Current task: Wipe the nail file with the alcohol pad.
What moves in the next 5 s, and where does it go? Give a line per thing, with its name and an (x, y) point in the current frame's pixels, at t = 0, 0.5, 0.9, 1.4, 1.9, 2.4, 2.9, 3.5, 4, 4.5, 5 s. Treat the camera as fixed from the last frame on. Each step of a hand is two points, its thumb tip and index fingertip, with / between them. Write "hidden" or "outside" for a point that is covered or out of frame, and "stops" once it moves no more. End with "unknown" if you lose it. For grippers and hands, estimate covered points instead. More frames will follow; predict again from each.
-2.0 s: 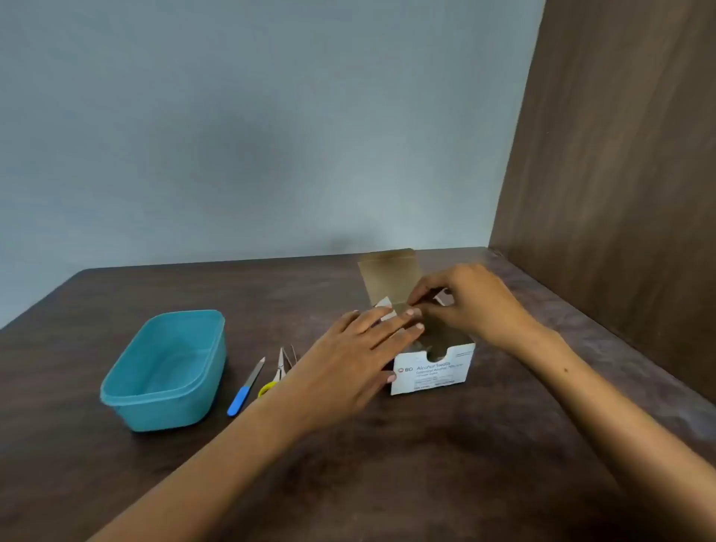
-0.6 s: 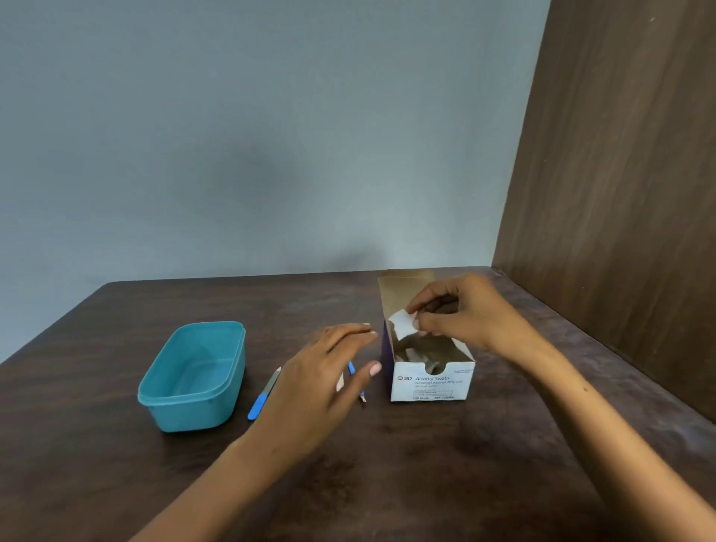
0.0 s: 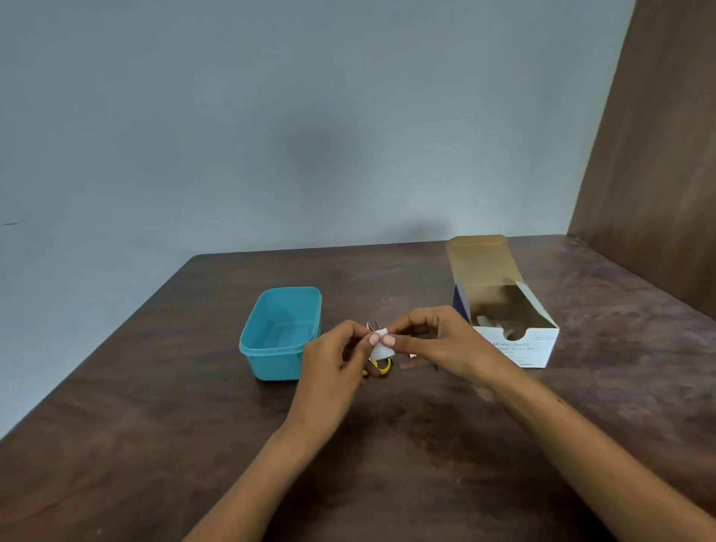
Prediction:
white alcohol pad: (381, 346) (394, 343) (396, 350) (394, 350) (395, 326) (402, 315) (403, 314) (397, 332) (401, 324) (400, 319) (397, 314)
nail file with blue handle: (346, 349) (346, 349) (345, 348) (364, 351) (394, 313) (400, 301) (402, 308) (401, 316) (403, 318) (394, 307) (387, 301)
left hand: (378, 335)/(381, 343) (367, 340)/(375, 343) (347, 373)/(352, 361) (349, 354)/(354, 362) (381, 329)/(382, 314) (398, 333)/(395, 321) (402, 340)/(398, 324) (396, 348)/(397, 333) (399, 351)/(398, 334) (394, 335)/(387, 324) (391, 329)/(383, 321)
right hand: (385, 341)/(381, 340) (392, 343)/(392, 330) (391, 345)/(390, 336) (390, 345)/(389, 337) (394, 322)/(396, 322) (397, 310)/(405, 308) (401, 320)/(401, 309) (395, 335)/(395, 325) (398, 329)/(400, 321) (399, 316)/(404, 312) (402, 312)/(402, 307)

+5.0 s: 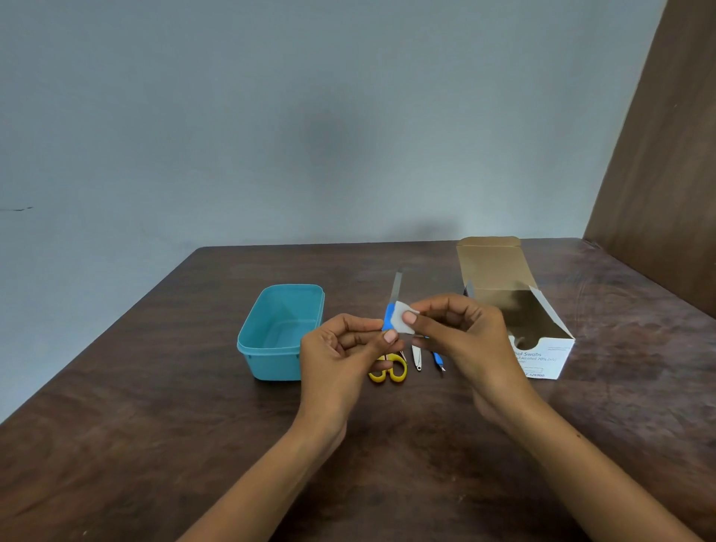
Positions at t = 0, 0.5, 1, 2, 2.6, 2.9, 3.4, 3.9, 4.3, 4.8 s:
white alcohol pad: (403, 317) (402, 324) (406, 329) (397, 347) (402, 344) (401, 334) (403, 344) stops
nail file with blue handle: (393, 303) (400, 304) (411, 306) (388, 319) (392, 319) (388, 318) (398, 320) stops
left hand: (395, 333)/(387, 324) (400, 340)/(394, 330) (403, 342)/(400, 336) (396, 325)/(404, 329) (399, 324)/(410, 330) (393, 322)/(401, 321) (400, 327)/(411, 327) (402, 326)/(407, 337) (401, 326)/(413, 328) (399, 326)/(412, 326)
right hand: (408, 316)/(408, 310) (399, 323)/(403, 316) (399, 331)/(417, 314) (392, 364)/(399, 343) (388, 358)/(416, 341) (396, 345)/(398, 337) (396, 363)/(404, 344) (390, 358)/(418, 339) (389, 367)/(424, 341) (399, 357)/(409, 349)

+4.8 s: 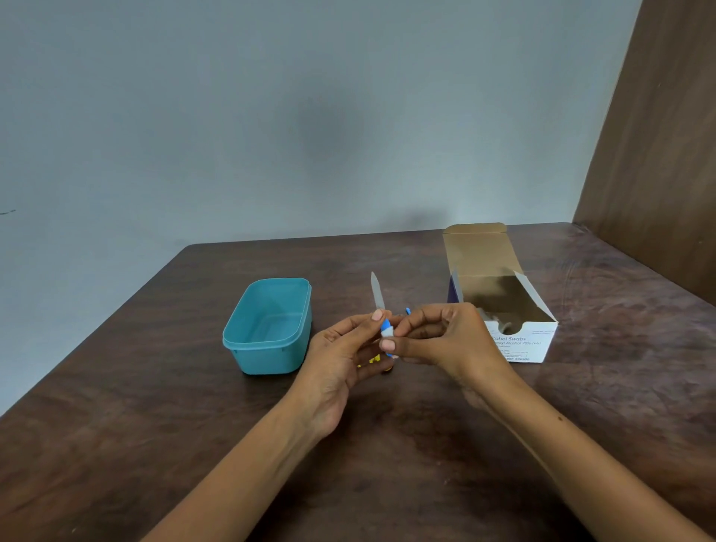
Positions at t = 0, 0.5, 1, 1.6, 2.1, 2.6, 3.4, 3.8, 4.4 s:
white alcohol pad: (387, 333) (384, 331) (388, 328) (400, 310) (380, 330) (397, 310) (376, 328) (383, 317) (409, 295)
nail file with blue handle: (381, 312) (376, 313) (372, 308) (372, 310) (385, 313) (396, 317) (385, 313) (388, 316) (391, 319)
left hand: (383, 316)/(396, 316) (378, 316)/(390, 313) (374, 309)/(385, 306) (377, 328)/(376, 313) (386, 350)/(385, 319) (390, 344)/(393, 323) (382, 341)/(389, 323) (383, 341)/(393, 326) (379, 344)/(388, 328)
right hand: (383, 347)/(393, 339) (381, 344)/(386, 331) (382, 333)/(383, 331) (401, 305)/(399, 302) (387, 331)/(376, 323) (396, 309)/(401, 309) (379, 330)/(380, 327) (386, 325)/(387, 322) (413, 292)/(416, 292)

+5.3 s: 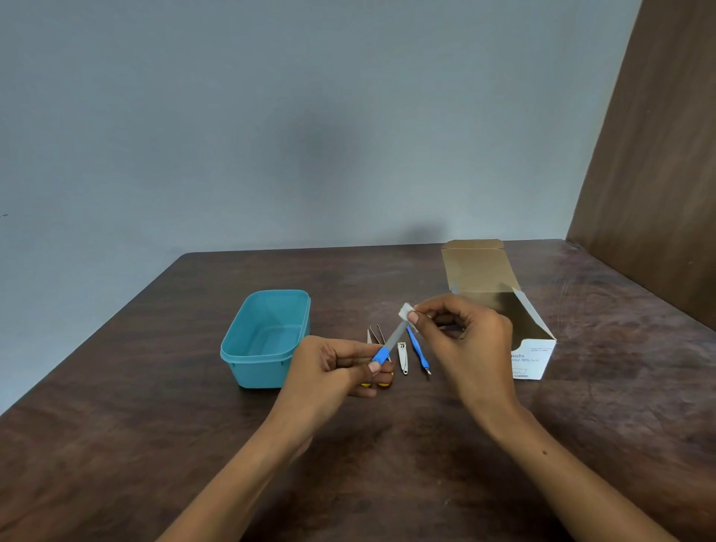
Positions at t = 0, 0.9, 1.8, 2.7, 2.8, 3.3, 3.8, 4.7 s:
white alcohol pad: (407, 313) (397, 319) (401, 319) (380, 343) (379, 342) (407, 313) (379, 330) (389, 324)
nail file with blue handle: (392, 341) (384, 340) (387, 340) (371, 349) (369, 348) (378, 330) (378, 321) (390, 327)
left hand: (378, 364)/(387, 346) (384, 357)/(377, 350) (379, 349)/(382, 351) (371, 354)/(370, 357) (372, 353)/(367, 358) (369, 345)/(371, 347) (372, 338)/(375, 341) (381, 346)/(382, 350)
right hand: (409, 310)/(413, 311) (399, 321)/(405, 316) (402, 318)/(404, 315) (380, 341)/(380, 336) (381, 342)/(381, 337) (412, 313)/(410, 309) (389, 327)/(384, 324) (390, 327)/(412, 303)

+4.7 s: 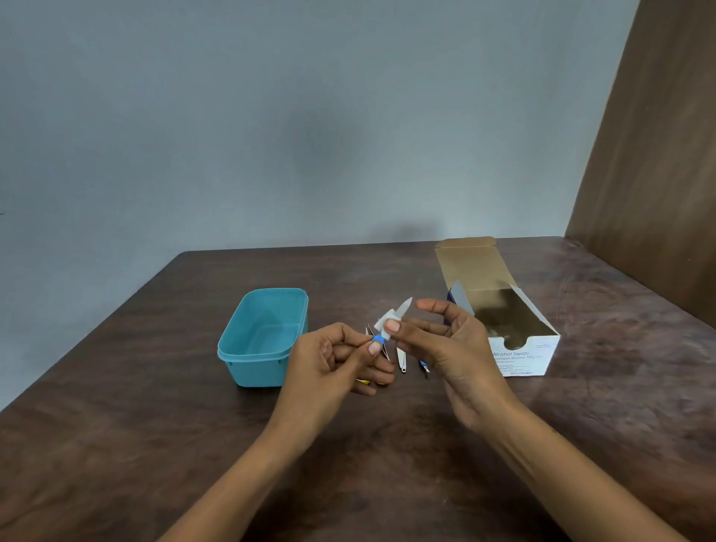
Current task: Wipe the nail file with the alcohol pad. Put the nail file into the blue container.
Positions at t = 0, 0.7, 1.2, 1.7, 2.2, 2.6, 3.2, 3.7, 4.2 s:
white alcohol pad: (387, 322) (390, 315) (399, 311) (423, 294) (409, 307) (389, 321) (387, 324) (397, 317) (390, 326)
nail file with blue handle: (388, 325) (392, 320) (392, 321) (388, 322) (370, 315) (309, 297) (301, 318) (294, 336) (294, 336)
small yellow-handled scissors: (366, 374) (366, 374) (366, 374) (366, 374) (366, 374) (366, 374) (366, 374) (366, 374) (369, 356)
left hand: (380, 344)/(380, 349) (377, 337)/(381, 341) (376, 337)/(381, 341) (370, 340)/(373, 341) (358, 327)/(362, 329) (300, 298)/(302, 296) (285, 297)/(281, 309) (382, 375)/(377, 355) (372, 375)/(367, 370)
right hand: (388, 325)/(410, 301) (392, 315)/(424, 293) (400, 311)/(437, 293) (425, 294)/(463, 284) (408, 307)/(416, 300) (388, 321)/(392, 316) (388, 325)/(390, 320) (404, 315)/(403, 306) (398, 327)/(397, 325)

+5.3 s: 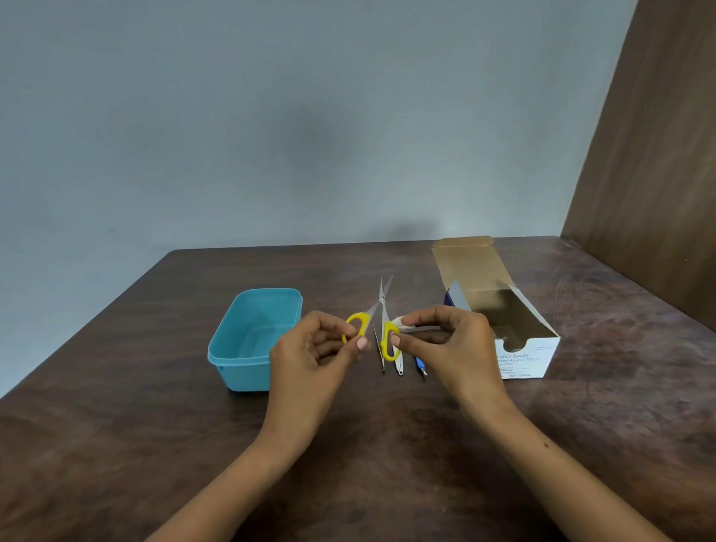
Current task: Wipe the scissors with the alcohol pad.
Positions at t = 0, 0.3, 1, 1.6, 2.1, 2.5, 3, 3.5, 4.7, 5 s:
white alcohol pad: (401, 324) (402, 322) (381, 323) (384, 319) (370, 321) (364, 334) (372, 337) (392, 303) (382, 336) (402, 308)
small yellow-handled scissors: (377, 315) (374, 310) (386, 329) (389, 319) (381, 321) (375, 320) (372, 327) (395, 337) (360, 309) (366, 317)
left hand: (365, 341)/(353, 331) (356, 321)/(359, 320) (370, 327)/(373, 338) (367, 329)/(375, 334) (356, 320)/(375, 321) (354, 318)/(378, 327) (364, 322)/(383, 333) (384, 329)/(402, 365) (359, 331)/(361, 321) (366, 336)/(366, 325)
right hand: (391, 339)/(402, 325) (397, 307)/(405, 315) (390, 329)/(382, 315) (392, 322)/(389, 309) (386, 331)/(379, 318) (373, 340)/(366, 321) (374, 334)/(376, 329) (383, 318)/(413, 303) (377, 340)/(387, 328) (406, 311)/(406, 302)

